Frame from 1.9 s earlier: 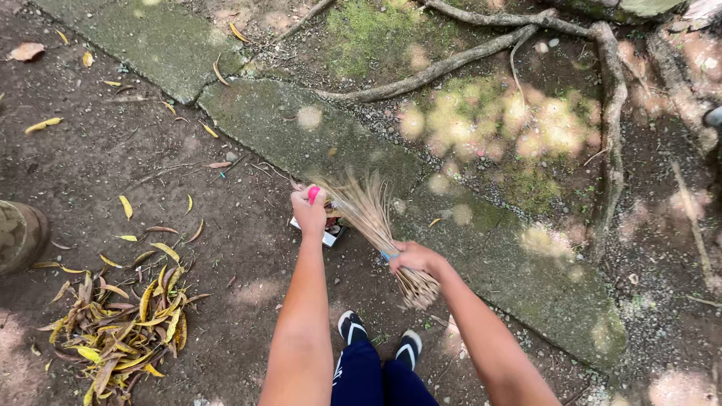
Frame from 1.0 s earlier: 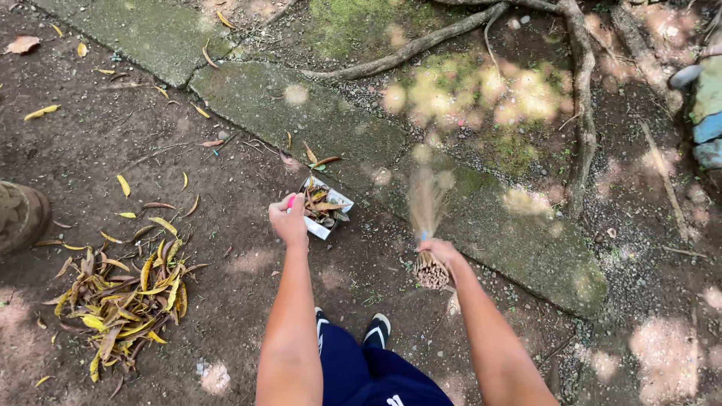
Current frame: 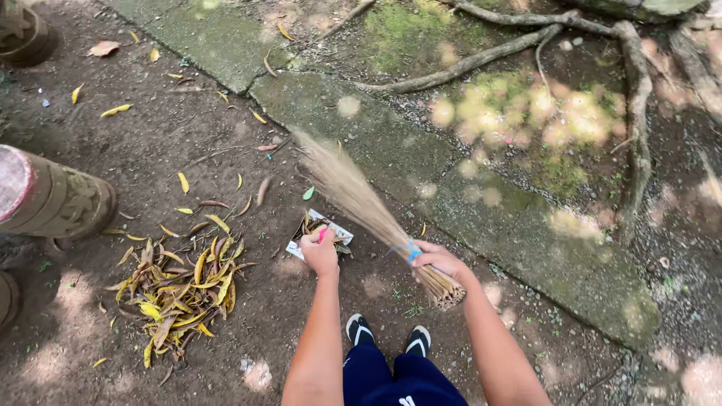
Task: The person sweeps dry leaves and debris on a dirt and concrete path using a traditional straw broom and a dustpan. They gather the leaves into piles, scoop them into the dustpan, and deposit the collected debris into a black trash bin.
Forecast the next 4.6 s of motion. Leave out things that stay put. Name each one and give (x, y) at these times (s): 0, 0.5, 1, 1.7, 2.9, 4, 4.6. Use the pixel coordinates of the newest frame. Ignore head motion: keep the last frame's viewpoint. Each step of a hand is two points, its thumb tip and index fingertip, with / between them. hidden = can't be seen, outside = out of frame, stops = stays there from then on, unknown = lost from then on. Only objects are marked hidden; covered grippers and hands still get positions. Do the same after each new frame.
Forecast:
straw broom with blue tie: (378, 223) (433, 256) (514, 318) (441, 277) (526, 122) (510, 89) (457, 111)
metal dustpan with pink-tipped handle: (320, 235) (365, 242) (385, 288) (367, 313) (471, 143) (476, 129) (386, 162)
left hand: (331, 229)/(321, 235) (346, 235)/(333, 238) (366, 285)/(353, 287) (362, 270)/(348, 273) (447, 116)/(436, 123) (451, 139)/(446, 149) (380, 174)/(374, 186)
right hand: (416, 263)/(405, 244) (447, 282)/(440, 269) (499, 344)/(493, 340) (454, 327)/(444, 305) (525, 146)/(521, 156) (525, 121)/(514, 118) (453, 133)/(453, 136)

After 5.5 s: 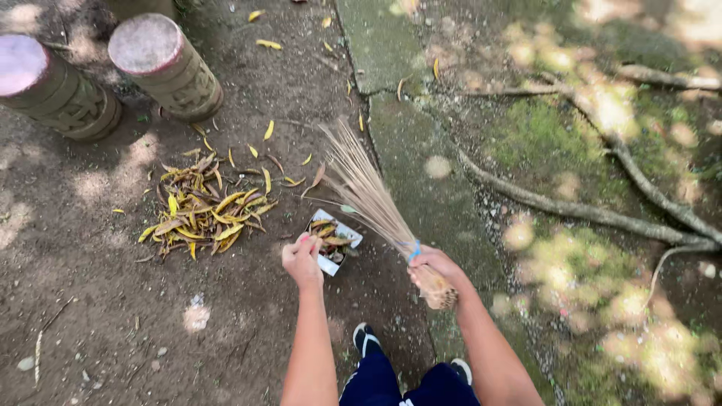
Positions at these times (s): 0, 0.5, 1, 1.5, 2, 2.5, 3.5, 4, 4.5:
straw broom with blue tie: (389, 221) (413, 194) (443, 84) (404, 154) (365, 187) (317, 209) (324, 198) (311, 194) (326, 250)
metal dustpan with pink-tipped handle: (332, 241) (340, 225) (363, 182) (369, 173) (320, 195) (262, 216) (255, 231) (259, 235) (250, 261)
left hand: (311, 238)/(301, 245) (319, 225)/(311, 232) (341, 206)/(336, 214) (345, 194)/(339, 202) (304, 205)/(297, 213) (261, 222)/(251, 230) (247, 230)/(236, 238) (249, 238)/(240, 247) (231, 269)/(223, 280)
right hand: (411, 262)/(404, 248) (412, 223)/(408, 218) (447, 130)/(444, 116) (449, 180)/(432, 163) (401, 220)/(388, 203) (337, 242)/(331, 229) (320, 229)/(321, 221) (340, 209)/(336, 211) (327, 275)/(327, 279)

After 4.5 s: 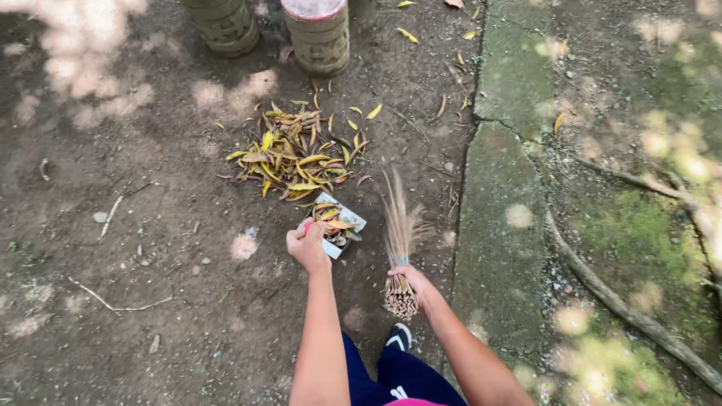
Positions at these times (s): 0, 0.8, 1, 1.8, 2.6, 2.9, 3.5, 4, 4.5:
straw broom with blue tie: (399, 246) (337, 214) (367, 186) (420, 135) (472, 104) (443, 113) (420, 105) (406, 69) (357, 109)
metal dustpan with pink-tipped handle: (335, 224) (277, 218) (278, 209) (338, 159) (372, 118) (386, 111) (373, 106) (323, 118) (308, 125)
left hand: (317, 224)/(306, 230) (272, 213)/(262, 219) (273, 204)/(264, 211) (318, 159)/(308, 168) (356, 113)/(347, 122) (373, 115)/(365, 123) (352, 120)/(346, 131) (327, 120)/(319, 132) (311, 132)/(303, 143)
right hand: (391, 269)/(388, 273) (346, 249)/(343, 235) (380, 227)/(379, 211) (438, 169)/(429, 154) (466, 132)/(466, 125) (459, 135)/(450, 132) (431, 127)/(423, 123) (406, 86)/(408, 87) (394, 118)/(379, 118)

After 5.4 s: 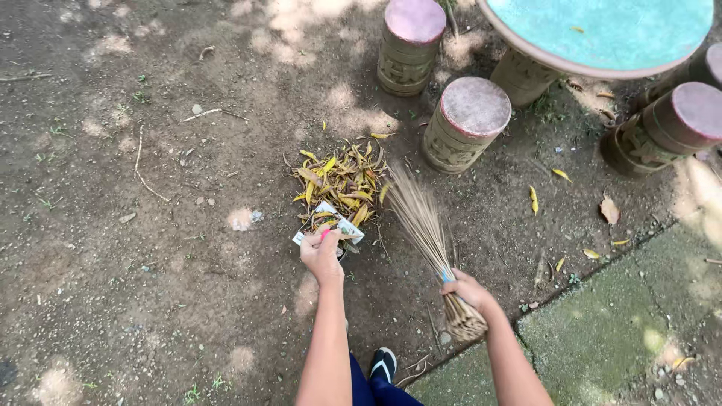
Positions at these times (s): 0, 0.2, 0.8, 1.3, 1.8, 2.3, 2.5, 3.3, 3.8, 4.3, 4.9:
straw broom with blue tie: (433, 250) (417, 269) (393, 215) (254, 192) (168, 147) (98, 40) (72, 6) outside outside outside outside
metal dustpan with pink-tipped handle: (332, 230) (332, 236) (320, 259) (237, 259) (108, 242) (57, 152) (74, 100) outside outside outside outside
left hand: (335, 232)/(322, 237) (329, 236)/(318, 241) (293, 241)/(284, 249) (197, 215)/(186, 221) (111, 172)/(103, 185) (19, 77)/(12, 93) outside outside outside outside outside
right hand: (443, 290)/(439, 271) (411, 296)/(407, 280) (405, 234)/(394, 236) (267, 213)/(257, 214) (186, 160)/(182, 164) (122, 43)/(118, 53) (88, 6)/(83, 15) outside outside outside outside

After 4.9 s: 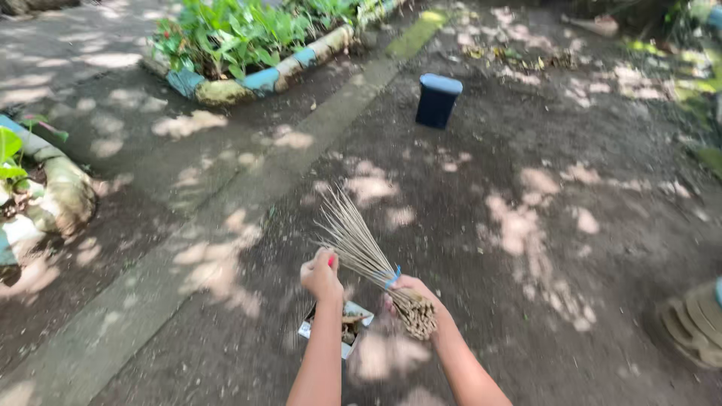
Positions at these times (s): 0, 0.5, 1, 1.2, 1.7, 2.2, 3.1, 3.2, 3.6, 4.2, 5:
straw broom with blue tie: (376, 265) (386, 154) (355, 108) (354, 93) (343, 75) (332, 68) (341, 57) (335, 69) (343, 70) (362, 49) (465, 42)
metal dustpan with pink-tipped handle: (342, 327) (339, 205) (339, 139) (335, 118) (322, 86) (316, 76) (316, 73) (318, 74) (315, 74) (339, 67) (441, 72)
left hand: (328, 248)/(320, 256) (341, 151)/(335, 160) (322, 99)/(320, 107) (322, 85)/(318, 91) (312, 63)/(309, 68) (304, 67)/(301, 73) (316, 61)/(311, 63) (315, 61)/(310, 63) (316, 64)/(312, 67) (339, 59)/(336, 56) (444, 49)/(442, 46)
right hand: (392, 273)/(388, 278) (398, 170)/(395, 175) (369, 119)/(368, 123) (365, 106)/(363, 109) (353, 82)/(353, 85) (337, 74)/(338, 76) (355, 58)/(349, 62) (345, 72)/(343, 76) (360, 68)/(354, 75) (372, 52)/(370, 56) (469, 49)/(468, 53)

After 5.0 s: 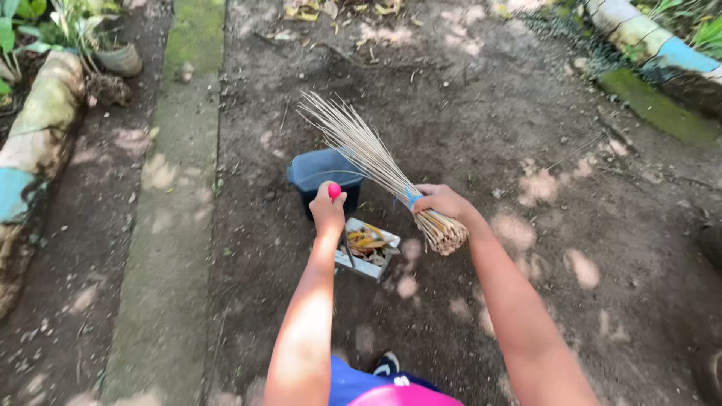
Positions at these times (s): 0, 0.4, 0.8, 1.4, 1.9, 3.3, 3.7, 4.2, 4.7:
straw broom with blue tie: (389, 178) (424, 129) (416, 112) (390, 131) (377, 138) (379, 137) (392, 108) (387, 64) (340, 121)
metal dustpan with pink-tipped handle: (364, 248) (413, 198) (399, 146) (388, 141) (369, 155) stops
blue-gray trash bin lid: (324, 168) (324, 168) (324, 168) (324, 168) (322, 176) (281, 134) (282, 136) stops
left hand: (345, 194)/(334, 186) (391, 149)/(382, 143) (395, 123)/(387, 118) (382, 117)/(374, 109) (368, 176)/(366, 166) (287, 150)/(282, 145) (290, 156)/(283, 146) (299, 163)/(293, 153) (300, 159)/(295, 146)
right hand: (415, 209)/(407, 198) (440, 168)/(440, 150) (425, 141)/(424, 130) (401, 151)/(395, 144) (385, 145)/(379, 146) (375, 159)/(376, 152) (382, 141)/(392, 127) (374, 117)/(390, 95) (345, 169)/(353, 147)

